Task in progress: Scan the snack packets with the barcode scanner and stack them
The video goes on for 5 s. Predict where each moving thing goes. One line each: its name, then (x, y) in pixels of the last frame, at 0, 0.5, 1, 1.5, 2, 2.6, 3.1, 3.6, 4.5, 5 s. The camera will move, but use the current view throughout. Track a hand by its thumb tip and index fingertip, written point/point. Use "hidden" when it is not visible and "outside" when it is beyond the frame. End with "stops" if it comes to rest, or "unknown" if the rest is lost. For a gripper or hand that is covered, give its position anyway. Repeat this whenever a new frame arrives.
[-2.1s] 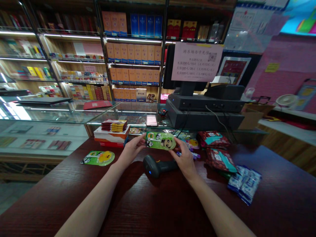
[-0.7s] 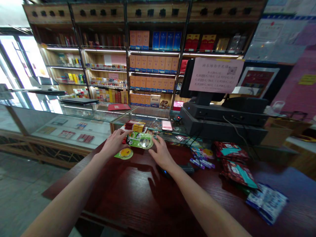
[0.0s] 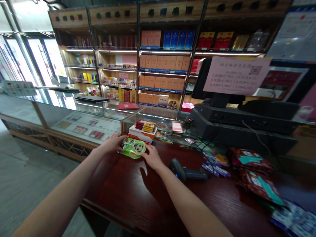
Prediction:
left hand: (122, 151)/(128, 137) (119, 154)/(126, 141) (119, 155)/(126, 144) (118, 154)/(126, 143) (122, 148)/(131, 141) (146, 144)/(149, 141) (166, 146)/(169, 144) (176, 148)/(179, 148) (204, 155)/(207, 155) (216, 159)/(215, 157)
right hand: (143, 154)/(144, 145) (142, 153)/(142, 149) (141, 154)/(142, 150) (142, 155)/(142, 150) (146, 151)/(145, 146) (163, 146)/(160, 141) (190, 152)/(184, 148) (211, 158)/(206, 155) (241, 164)/(232, 159) (228, 162)/(221, 154)

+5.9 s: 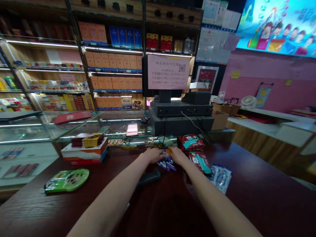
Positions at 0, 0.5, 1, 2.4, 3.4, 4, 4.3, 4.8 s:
pink and blue snack packet with yellow duck: (165, 153) (166, 153) (167, 154) (157, 149) (139, 155) (137, 153) (137, 156) (140, 153)
left hand: (166, 156)/(162, 156) (166, 155)/(162, 156) (165, 155)/(162, 156) (144, 158)/(148, 139) (122, 160)/(123, 158) (120, 156)/(122, 156) (121, 155)/(121, 149) (125, 161)/(123, 145)
right hand: (173, 152)/(168, 148) (170, 155)/(167, 150) (171, 160)/(167, 151) (162, 158)/(162, 140) (144, 163)/(148, 152) (148, 155)/(148, 150) (148, 155)/(147, 152) (150, 153)/(150, 153)

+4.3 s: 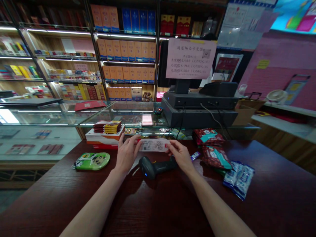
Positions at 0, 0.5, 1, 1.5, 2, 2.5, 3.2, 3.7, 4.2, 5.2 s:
pink and blue snack packet with yellow duck: (155, 145) (157, 143) (154, 145) (152, 144) (144, 140) (139, 137) stops
left hand: (141, 143)/(141, 137) (145, 149)/(143, 134) (142, 153)/(141, 134) (140, 153)/(140, 135) (135, 148)/(133, 133) (131, 146)/(129, 132) stops
right hand: (167, 145)/(165, 142) (170, 143)/(168, 143) (167, 144)/(166, 144) (166, 144)/(164, 141) (165, 150)/(164, 142) (164, 179)/(159, 156) (158, 173)/(153, 158) (165, 169)/(159, 155) (163, 172)/(157, 160) (163, 175)/(156, 161)

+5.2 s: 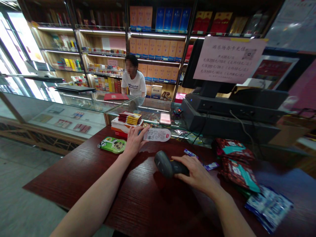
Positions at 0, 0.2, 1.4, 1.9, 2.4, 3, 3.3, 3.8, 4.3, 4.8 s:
pink and blue snack packet with yellow duck: (157, 134) (157, 134) (167, 141) (168, 143) (170, 142) (170, 138) (169, 138) (171, 138) (166, 135) (145, 133)
left hand: (147, 140)/(148, 127) (147, 140)/(148, 126) (155, 145)/(158, 131) (156, 146)/(159, 131) (156, 147)/(156, 131) (157, 141)/(155, 132) (155, 137)/(154, 134) (158, 139)/(155, 132) (151, 137)/(152, 128) (131, 136)/(132, 128)
right hand: (176, 175)/(171, 159) (176, 176)/(170, 159) (183, 151)/(183, 142) (181, 151)/(182, 141) (181, 152)/(182, 140) (183, 151)/(184, 140) (181, 149)/(181, 141) (179, 150)/(184, 141) (174, 145)/(179, 135) (154, 143)/(159, 132)

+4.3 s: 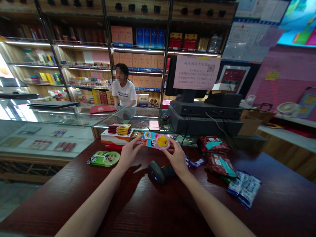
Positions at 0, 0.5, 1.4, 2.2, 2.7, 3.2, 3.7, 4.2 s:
pink and blue snack packet with yellow duck: (156, 140) (137, 141) (118, 165) (118, 158) (108, 153) (104, 154) (104, 156) (108, 155)
left hand: (142, 145)/(142, 136) (123, 146)/(123, 138) (103, 156)/(107, 151) (102, 158)/(104, 152) (89, 154)/(93, 149) (86, 156)/(90, 151) (86, 158)/(90, 153) (96, 151)/(99, 147)
right hand: (164, 148)/(167, 139) (146, 149)/(149, 139) (125, 161)/(125, 149) (125, 165)/(127, 150) (113, 158)/(118, 144) (109, 160)/(113, 145) (108, 160)/(114, 144) (119, 152)/(118, 142)

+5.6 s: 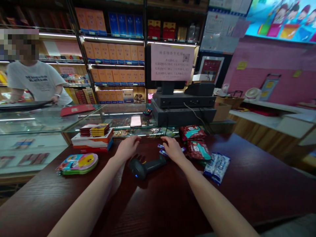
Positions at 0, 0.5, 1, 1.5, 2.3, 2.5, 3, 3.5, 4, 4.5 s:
dark red and teal snack packet: (192, 132) (192, 132) (190, 133) (191, 133) (190, 134) (187, 134) (168, 133) (146, 138) (141, 140) (141, 142)
left hand: (138, 142)/(140, 140) (160, 139)/(162, 136) (182, 141)/(182, 133) (189, 140)/(186, 128) (186, 141)/(186, 130) (184, 142)/(184, 130) (160, 143)/(164, 129) unknown
right hand: (165, 143)/(161, 139) (184, 137)/(180, 133) (202, 136)/(198, 131) (201, 135)/(202, 128) (200, 141)/(200, 131) (197, 140)/(197, 131) (181, 139)/(178, 130) (154, 140)/(153, 137) (147, 140)/(147, 140) (148, 138)/(150, 139)

